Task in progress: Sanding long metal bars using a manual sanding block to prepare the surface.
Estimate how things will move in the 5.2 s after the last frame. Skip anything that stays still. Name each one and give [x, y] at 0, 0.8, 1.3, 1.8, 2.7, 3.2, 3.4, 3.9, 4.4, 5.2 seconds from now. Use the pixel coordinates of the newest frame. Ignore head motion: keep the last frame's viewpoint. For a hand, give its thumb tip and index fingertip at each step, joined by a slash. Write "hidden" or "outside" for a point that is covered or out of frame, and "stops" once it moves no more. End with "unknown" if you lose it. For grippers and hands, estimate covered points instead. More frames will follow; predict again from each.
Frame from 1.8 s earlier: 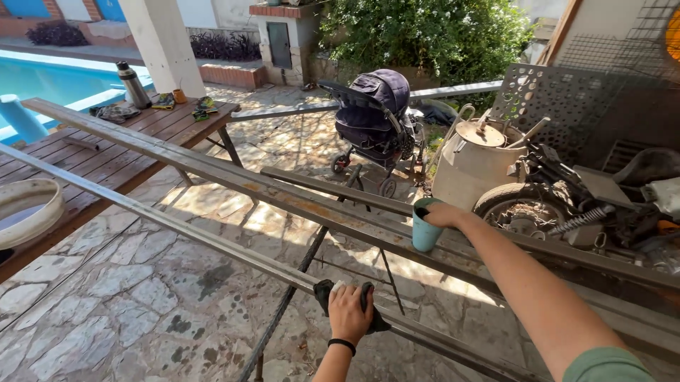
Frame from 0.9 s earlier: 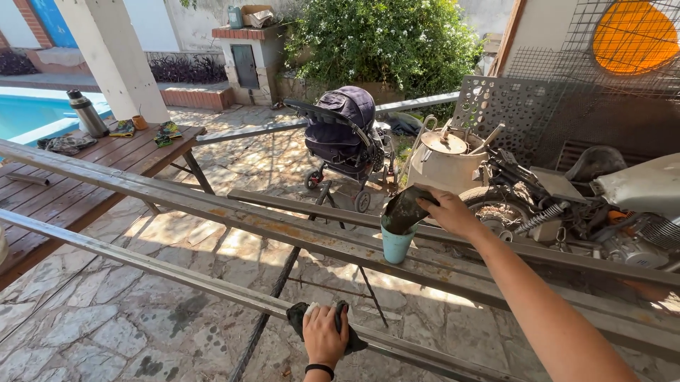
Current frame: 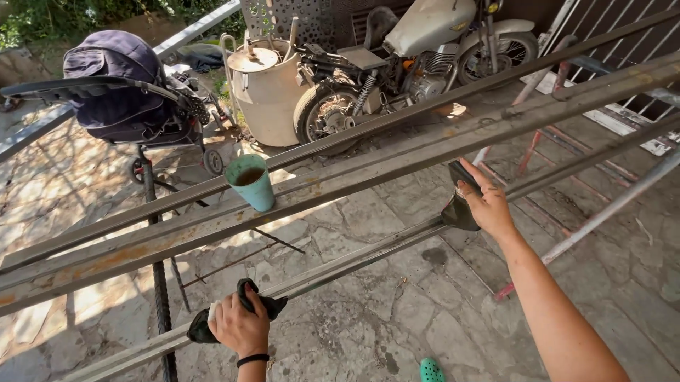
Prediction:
dark sandpaper sheet: [461, 202] [382, 248] [411, 241] [393, 242] [402, 233] [402, 242] [444, 221] [435, 217] [430, 226] [405, 234]
black work glove: [236, 316] [232, 309] [233, 315] [232, 315] [291, 295] [322, 290] [322, 285] [322, 280] stops
left hand: [246, 287]/[242, 297] [245, 281]/[243, 299] [247, 288]/[243, 298] [247, 287]/[244, 300] [329, 271]/[297, 262] [342, 251]/[335, 272] [338, 252]/[335, 271] [334, 252]/[335, 273] stops
right hand: [462, 183]/[461, 160] [347, 241]/[358, 218] [365, 229]/[380, 218] [344, 232]/[360, 223] [355, 224]/[368, 216] [358, 242]/[364, 228] [402, 218]/[412, 208] [389, 211]/[398, 193] [387, 226]/[389, 209] [359, 228]/[366, 204]

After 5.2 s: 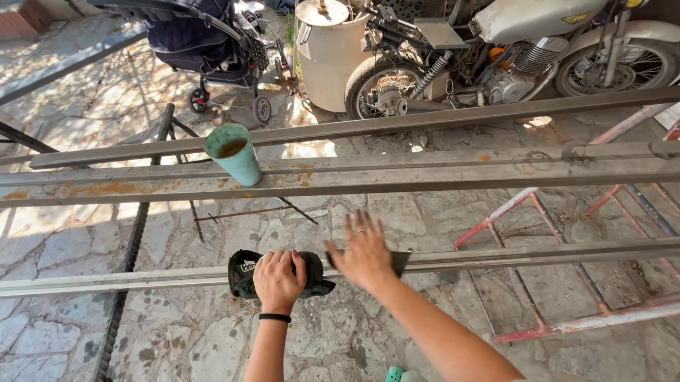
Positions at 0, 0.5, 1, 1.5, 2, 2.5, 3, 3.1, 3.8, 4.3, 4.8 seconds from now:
dark sandpaper sheet: [372, 261] [446, 252] [487, 253] [351, 269] [362, 269] [369, 275] [409, 280] [448, 270] [445, 277] [488, 269] [538, 263]
black work glove: [277, 274] [275, 274] [274, 272] [268, 273] [274, 273] [275, 272] [281, 273] [280, 273] [291, 272] [284, 275] [349, 270]
left hand: [294, 254]/[291, 271] [292, 254]/[291, 269] [297, 250]/[291, 268] [294, 249]/[291, 267] [297, 248]/[293, 266] [297, 248]/[292, 266] [297, 250]/[294, 272] [296, 251]/[292, 270] [310, 284]/[292, 265] [314, 284]/[307, 258] [384, 276]/[373, 258]
right hand: [320, 240]/[346, 213] [390, 221]/[417, 215] [451, 217]/[479, 207] [293, 285]/[324, 244] [299, 292]/[335, 246] [302, 311]/[343, 252] [351, 317]/[387, 263] [382, 292]/[425, 250] [381, 316]/[419, 258] [424, 306]/[459, 250] [470, 294]/[508, 241]

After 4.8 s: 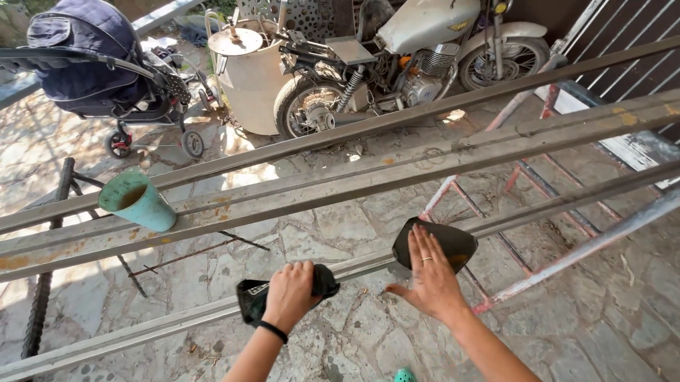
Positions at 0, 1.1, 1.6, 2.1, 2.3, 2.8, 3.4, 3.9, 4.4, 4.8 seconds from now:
dark sandpaper sheet: [436, 246] [479, 235] [476, 230] [461, 238] [483, 234] [461, 238] [479, 232] [468, 243] [496, 232] [467, 243]
black work glove: [285, 292] [315, 282] [315, 281] [314, 278] [313, 280] [309, 276] [311, 279] [313, 280] stops
left hand: [320, 289]/[307, 274] [354, 277]/[336, 268] [353, 274]/[335, 268] [350, 273]/[335, 266] [347, 277]/[332, 266] [347, 271]/[329, 266] [351, 277]/[332, 266] [351, 277]/[333, 267] [351, 279]/[335, 273] [354, 279]/[336, 274]
right hand: [386, 288]/[410, 232] [433, 280]/[453, 225] [423, 263]/[449, 212] [414, 284]/[434, 224] [431, 270]/[453, 218] [430, 257]/[433, 227] [431, 264]/[453, 215] [424, 286]/[439, 231] [453, 274]/[473, 224] [427, 295]/[441, 237]

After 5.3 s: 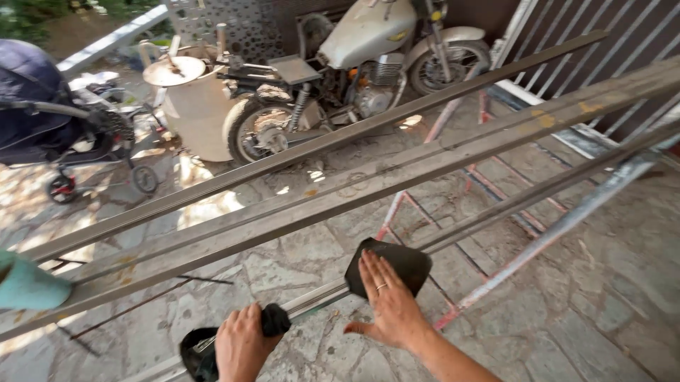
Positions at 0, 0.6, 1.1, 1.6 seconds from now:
dark sandpaper sheet: [388, 270] [425, 251] [415, 251] [391, 262]
black work glove: [231, 341] [248, 332] [254, 332] [262, 328]
right hand: [344, 327]/[359, 260] [383, 300]/[408, 242] [374, 301]/[398, 243] [351, 312]/[374, 252]

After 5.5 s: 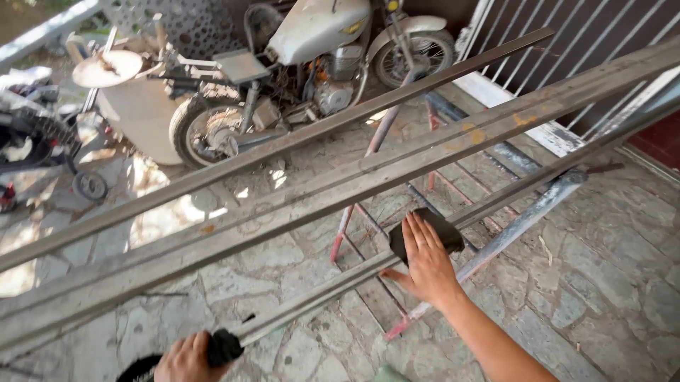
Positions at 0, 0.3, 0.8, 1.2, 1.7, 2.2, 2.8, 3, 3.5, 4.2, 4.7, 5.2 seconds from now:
dark sandpaper sheet: [426, 236] [383, 269] [378, 270] [349, 287] [301, 310] [261, 336] [268, 336] [309, 305] [297, 314] [346, 284] [361, 282] [403, 263]
black work glove: [197, 358] [177, 371] [183, 366] [189, 363] [195, 360] [195, 358] [195, 360] [198, 356] [200, 356] [200, 351] [220, 346] [196, 355]
left hand: [233, 354]/[204, 353] [230, 349]/[205, 350] [238, 348]/[211, 340] [242, 344]/[215, 339] [244, 340]/[219, 339] [244, 340]/[219, 338] [247, 342]/[219, 338] [250, 344]/[221, 338] [250, 344]/[224, 339] [252, 342]/[223, 336] [239, 343]/[212, 347] [235, 351]/[208, 353]
right hand: [374, 279]/[395, 223] [349, 328]/[357, 256] [340, 326]/[344, 257] [311, 346]/[320, 276] [254, 358]/[258, 296] outside/[231, 321] [221, 378]/[235, 317] [263, 340]/[286, 289] [252, 342]/[266, 292] [304, 324]/[320, 271] [323, 328]/[335, 260] [381, 315]/[382, 251]

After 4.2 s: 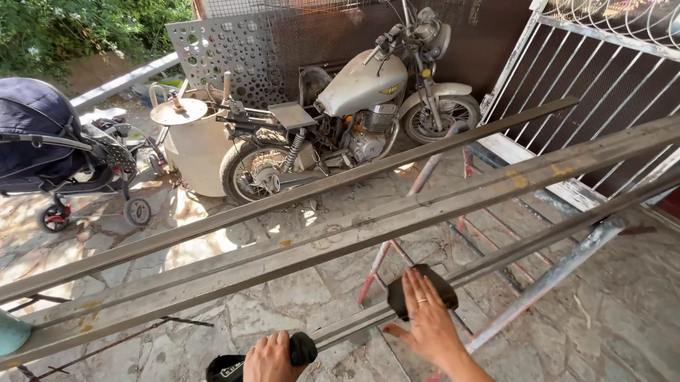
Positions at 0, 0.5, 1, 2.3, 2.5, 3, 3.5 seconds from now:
dark sandpaper sheet: [422, 293] [432, 294] [469, 281] [506, 262] [527, 261] [515, 249] [478, 280]
black work glove: [262, 361] [285, 355] [262, 362] [252, 374] stops
left hand: [309, 358]/[283, 348] [302, 354]/[278, 355] [296, 363]/[272, 362] [299, 363]/[269, 360] stops
right hand: [380, 330]/[399, 279] [399, 334]/[409, 272] [450, 327]/[450, 268] [489, 305]/[490, 248] [504, 298]/[506, 246] [488, 278]/[494, 234] [454, 307]/[451, 256]

